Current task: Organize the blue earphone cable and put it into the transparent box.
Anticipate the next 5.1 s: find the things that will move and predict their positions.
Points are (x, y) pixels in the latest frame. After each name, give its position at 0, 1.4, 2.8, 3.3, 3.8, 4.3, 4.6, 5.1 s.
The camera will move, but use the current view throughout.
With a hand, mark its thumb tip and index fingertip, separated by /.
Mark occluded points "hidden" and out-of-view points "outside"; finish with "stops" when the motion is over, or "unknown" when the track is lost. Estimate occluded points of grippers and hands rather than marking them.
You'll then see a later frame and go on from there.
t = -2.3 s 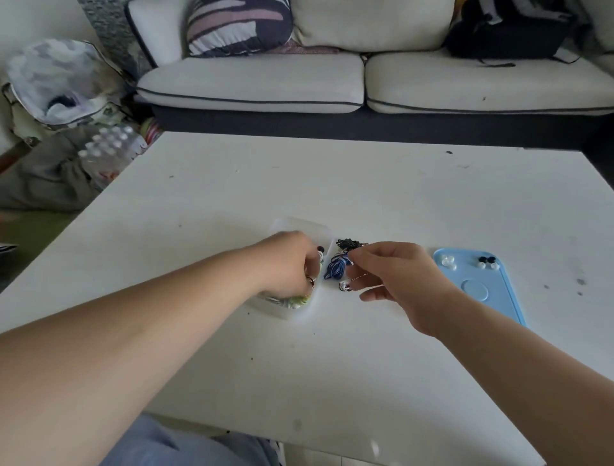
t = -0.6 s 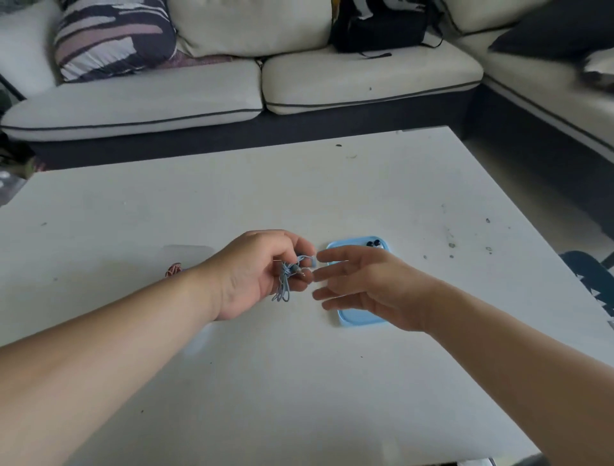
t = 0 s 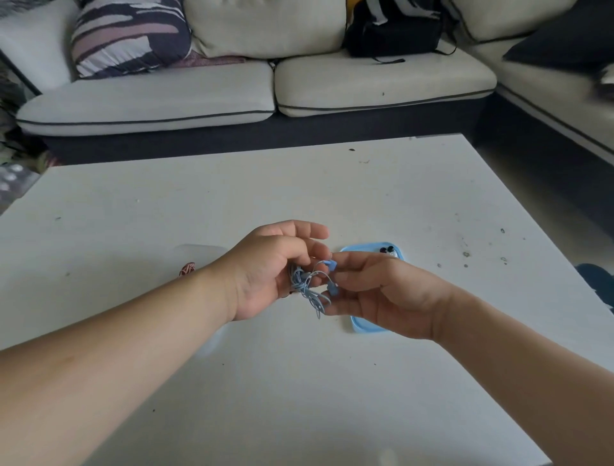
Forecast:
light blue earphones: (310, 283) (319, 288) (308, 287) (313, 279) (315, 279) (318, 273) stops
left hand: (303, 264)/(329, 241) (330, 250)/(334, 246) (313, 255)/(315, 247) (326, 243)/(327, 240) (328, 245)/(330, 242) (331, 239)/(331, 235) (327, 234)/(328, 227) (326, 240)/(335, 230)
right hand: (335, 285)/(309, 275) (343, 260)/(333, 265) (348, 254)/(347, 253) (346, 249)/(335, 246) (344, 250)/(337, 252) (345, 246)/(335, 245) (345, 241)/(340, 243) (349, 239)/(342, 240)

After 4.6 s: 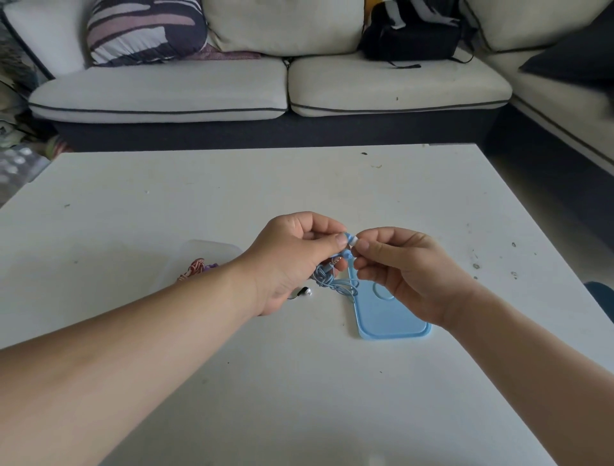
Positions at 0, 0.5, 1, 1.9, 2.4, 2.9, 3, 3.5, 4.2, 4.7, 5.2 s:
light blue earphones: (332, 274) (336, 277) (333, 277) (330, 269) (327, 271) (334, 272) (336, 271) (324, 272) (325, 274) (318, 269) (318, 258)
white silicone ear tip: (354, 241) (358, 239) (352, 242) (345, 228) (341, 233) (343, 238) (341, 238) (330, 245) (331, 236) (327, 217) (338, 212)
left hand: (343, 240)/(344, 232) (341, 245)/(351, 236) (337, 244)/(348, 239) (334, 230)/(340, 224) (335, 235)/(338, 228) (334, 249)/(340, 237) (332, 251)/(337, 237) (323, 260)/(324, 240) (327, 252)/(322, 228) (331, 234)/(325, 201) (335, 228)/(331, 195)
right hand: (361, 248)/(355, 249) (364, 246)/(358, 246) (353, 248)/(350, 255) (347, 240)/(337, 242) (354, 235)/(347, 242) (351, 239)/(345, 247) (367, 237)/(366, 242) (366, 265)/(361, 270) (364, 255)/(371, 246) (349, 254)/(349, 249) (353, 234)/(343, 234)

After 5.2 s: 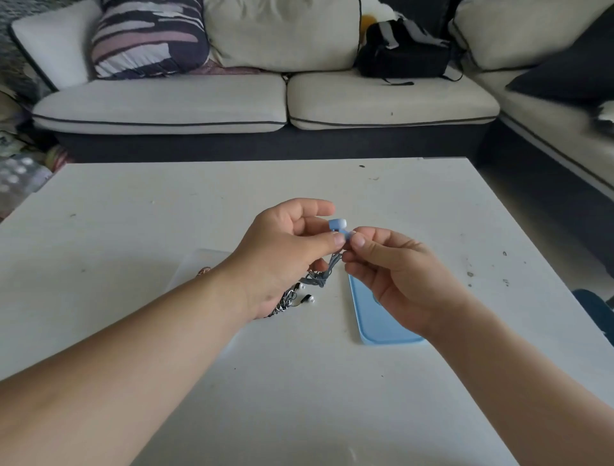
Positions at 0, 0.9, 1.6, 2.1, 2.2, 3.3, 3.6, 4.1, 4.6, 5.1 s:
light blue earphones: (324, 266) (322, 267) (325, 267) (325, 266) (325, 267) (321, 271) (318, 272) (316, 276) stops
white silicone ear tip: (342, 224) (339, 222) (339, 219) (339, 218) (340, 218) (334, 223) (332, 227) (326, 237) stops
white silicone ear tip: (352, 233) (352, 234) (350, 231) (350, 228) (350, 229) (345, 231) (341, 238) (336, 249) stops
left hand: (341, 239)/(336, 208) (339, 233)/(331, 214) (339, 230)/(331, 215) (340, 228)/(332, 212) (341, 229)/(333, 213) (338, 235)/(328, 219) (333, 241)/(325, 222) (328, 254)/(321, 235) stops
right hand: (358, 244)/(348, 244) (353, 241)/(346, 246) (351, 245)/(341, 242) (350, 239)/(337, 242) (351, 240)/(335, 242) (347, 244)/(344, 244) (348, 248)/(338, 245) (345, 253)/(334, 253) (338, 258)/(330, 253) (338, 260)/(335, 259)

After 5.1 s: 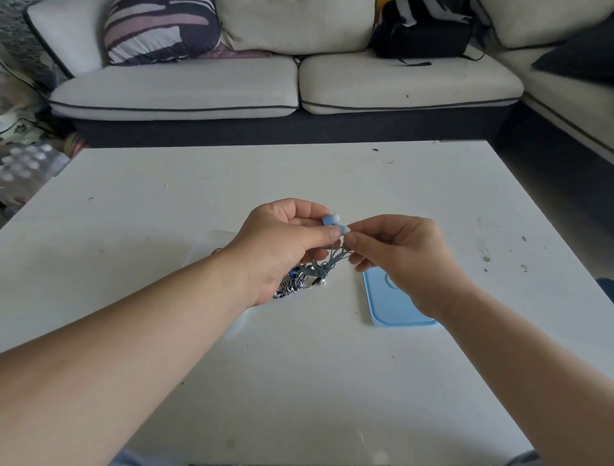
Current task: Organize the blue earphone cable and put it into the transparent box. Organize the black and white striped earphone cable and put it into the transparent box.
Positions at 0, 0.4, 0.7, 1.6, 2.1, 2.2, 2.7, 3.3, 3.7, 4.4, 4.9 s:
light blue earphones: (328, 259) (315, 256) (294, 248) (214, 314) (214, 314) hidden hidden hidden hidden hidden hidden
black and white striped earphones: (292, 284) (292, 284) (292, 284) (292, 284) (292, 284) (292, 284) (301, 292) (328, 267) (320, 275) (323, 271) (326, 277)
white silicone ear tip: (336, 218) (321, 215) (287, 217) hidden hidden hidden hidden hidden hidden hidden hidden
white silicone ear tip: (346, 230) (333, 228) (295, 229) hidden hidden hidden hidden hidden hidden hidden hidden
left hand: (339, 235)/(331, 217) (323, 232)/(316, 217) (287, 231)/(281, 215) (198, 302)/(209, 293) (260, 265)/(266, 274) (283, 277)/(289, 281) (309, 285)/(307, 266) (330, 254)/(353, 246) (356, 253)/(347, 252) (334, 236)/(341, 237) (348, 239)/(349, 239)
right hand: (351, 239)/(348, 238) (332, 253)/(336, 231) (288, 258)/(286, 265) (269, 272)/(254, 271) (339, 267)/(321, 258) (335, 273)/(325, 266) (343, 285)/(345, 272) (372, 279)/(355, 260) (365, 251)/(354, 250) (362, 252)/(356, 249) (358, 252)/(352, 256)

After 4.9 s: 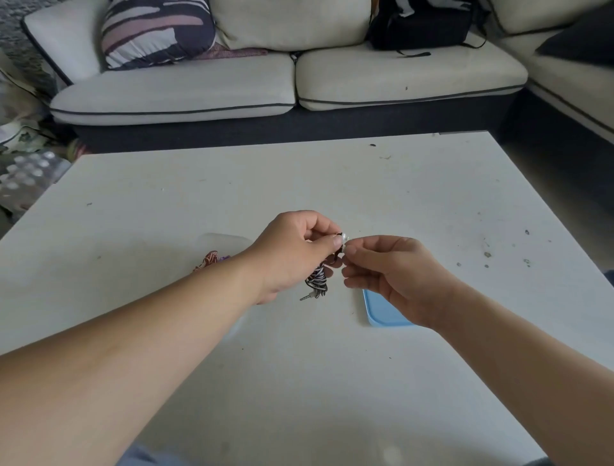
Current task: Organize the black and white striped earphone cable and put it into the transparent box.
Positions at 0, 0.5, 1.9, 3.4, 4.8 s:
black and white striped earphones: (318, 278) (319, 275) (291, 267) (316, 238) (291, 273)
left hand: (339, 238)/(341, 239) (338, 235)/(339, 228) (319, 214)/(326, 205) (322, 216)/(327, 208) (324, 212)/(324, 204)
right hand: (349, 252)/(344, 256) (393, 241)/(387, 240) (340, 217)/(333, 223) (337, 226)/(334, 225) (339, 213)/(337, 217)

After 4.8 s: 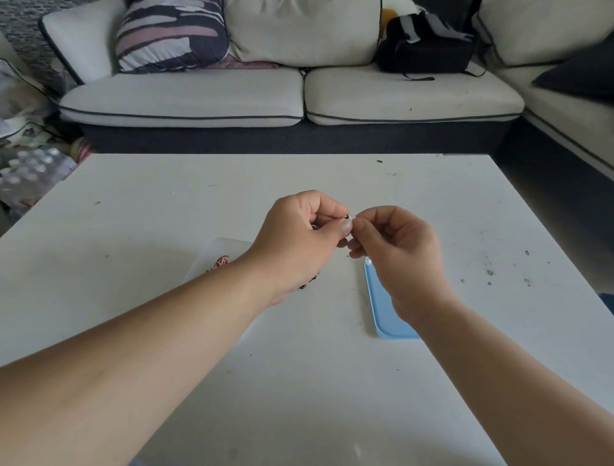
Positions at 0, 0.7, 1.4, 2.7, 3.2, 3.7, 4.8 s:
black and white striped earphones: (311, 281) (319, 277) (323, 277) (327, 276) (329, 278) (330, 265) (337, 287)
white silicone ear tip: (352, 222) (359, 225) (357, 227) (359, 224) (366, 230) (354, 210) (355, 244)
left hand: (345, 223)/(346, 216) (343, 227)/(354, 222) (348, 229)/(353, 226) (352, 228)/(357, 227) (359, 231)/(364, 234) (346, 217)/(362, 204) (368, 249)/(368, 247)
right hand: (358, 225)/(356, 229) (365, 227)/(360, 230) (362, 230)/(359, 239) (366, 225)/(364, 236) (374, 231)/(358, 239) (351, 271)/(330, 272) (372, 253)/(360, 255)

